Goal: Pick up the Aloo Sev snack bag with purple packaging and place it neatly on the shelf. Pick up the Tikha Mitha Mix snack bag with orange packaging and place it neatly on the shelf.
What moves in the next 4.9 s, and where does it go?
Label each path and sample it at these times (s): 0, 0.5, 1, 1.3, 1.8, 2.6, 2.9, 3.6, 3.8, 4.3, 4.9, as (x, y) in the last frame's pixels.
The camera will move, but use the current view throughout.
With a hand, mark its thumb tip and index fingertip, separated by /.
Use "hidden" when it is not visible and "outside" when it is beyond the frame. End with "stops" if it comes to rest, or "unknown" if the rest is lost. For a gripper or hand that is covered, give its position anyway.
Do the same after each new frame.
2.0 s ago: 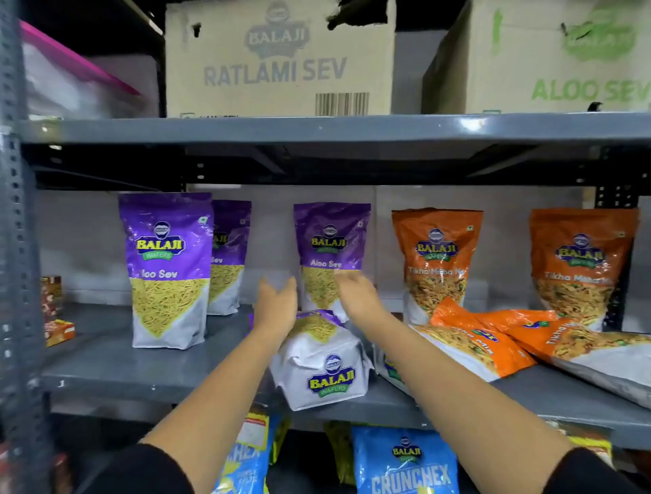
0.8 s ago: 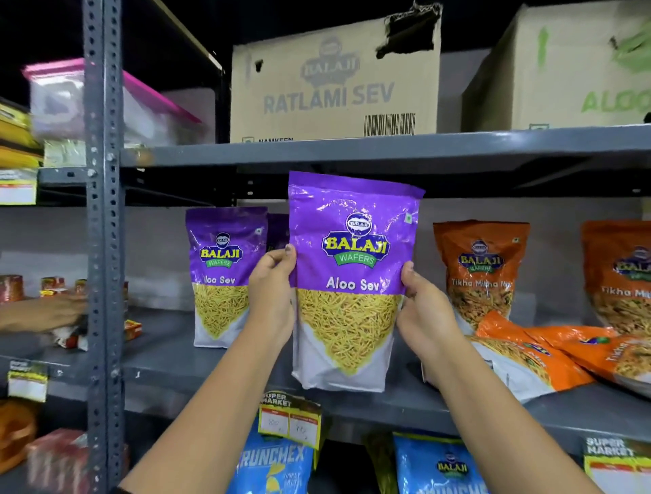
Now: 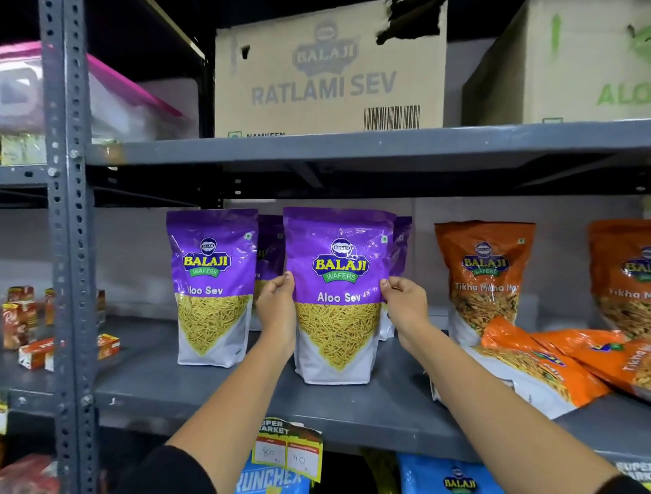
purple Aloo Sev snack bag: (338, 295) (352, 296) stops
orange Tikha Mitha Mix snack bag: (524, 375) (524, 375) (534, 384) (538, 364) (525, 295) (489, 302) (496, 301) stops
orange Tikha Mitha Mix snack bag: (615, 362) (615, 362) (615, 362) (615, 362) (615, 362) (615, 362) outside outside outside outside outside
left hand: (291, 273)/(297, 278) (465, 309)/(455, 303) (455, 357)/(442, 362) (459, 307)/(456, 318) (440, 292)/(449, 303) (439, 326)/(436, 315) (615, 364)/(602, 351) outside outside (644, 296)/(633, 301) outside
right hand: (381, 280)/(375, 283) (538, 324)/(558, 324) (567, 385)/(575, 383) (555, 370)/(560, 365) (567, 283)/(546, 288) (566, 297)/(549, 296) outside outside outside outside outside

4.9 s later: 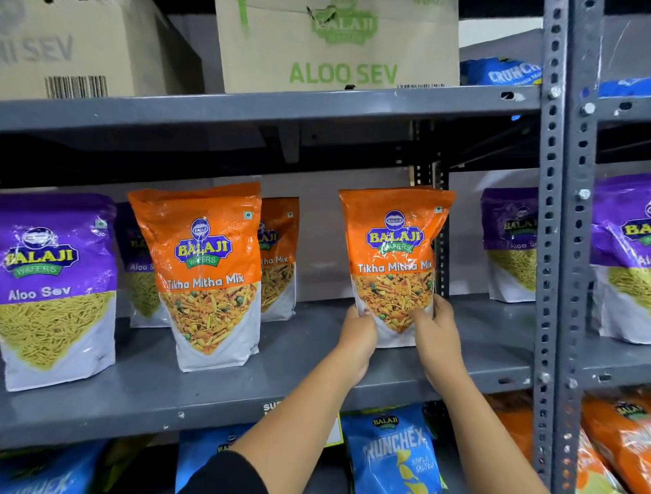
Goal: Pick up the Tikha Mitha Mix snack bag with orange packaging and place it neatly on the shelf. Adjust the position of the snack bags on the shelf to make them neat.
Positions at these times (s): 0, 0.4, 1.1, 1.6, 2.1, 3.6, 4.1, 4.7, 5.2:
orange Tikha Mitha Mix snack bag: (203, 275) (203, 275) (210, 277) (245, 273) (254, 274) (235, 273) (251, 276) (248, 276) (241, 262)
left hand: (369, 313)/(375, 307) (375, 313)/(381, 308) (161, 306)/(190, 298) (198, 305)/(226, 298) (201, 294)/(226, 304) (25, 328)/(28, 322) (185, 258)/(194, 253) (186, 251)/(178, 244) (342, 226)/(331, 219)
right hand: (416, 310)/(423, 291) (417, 306)/(431, 292) (263, 294)/(249, 299) (288, 296)/(275, 303) (292, 302)/(282, 311) (157, 329)/(153, 327) (299, 283)/(297, 281) (327, 272)/(324, 272) (440, 292)/(433, 289)

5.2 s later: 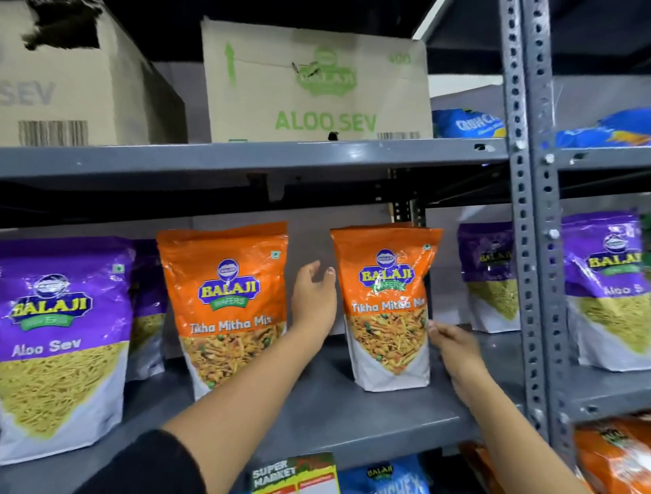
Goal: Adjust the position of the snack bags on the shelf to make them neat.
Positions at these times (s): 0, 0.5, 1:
left hand: (330, 267)/(319, 259) (326, 233)/(328, 239) (318, 237)/(325, 243)

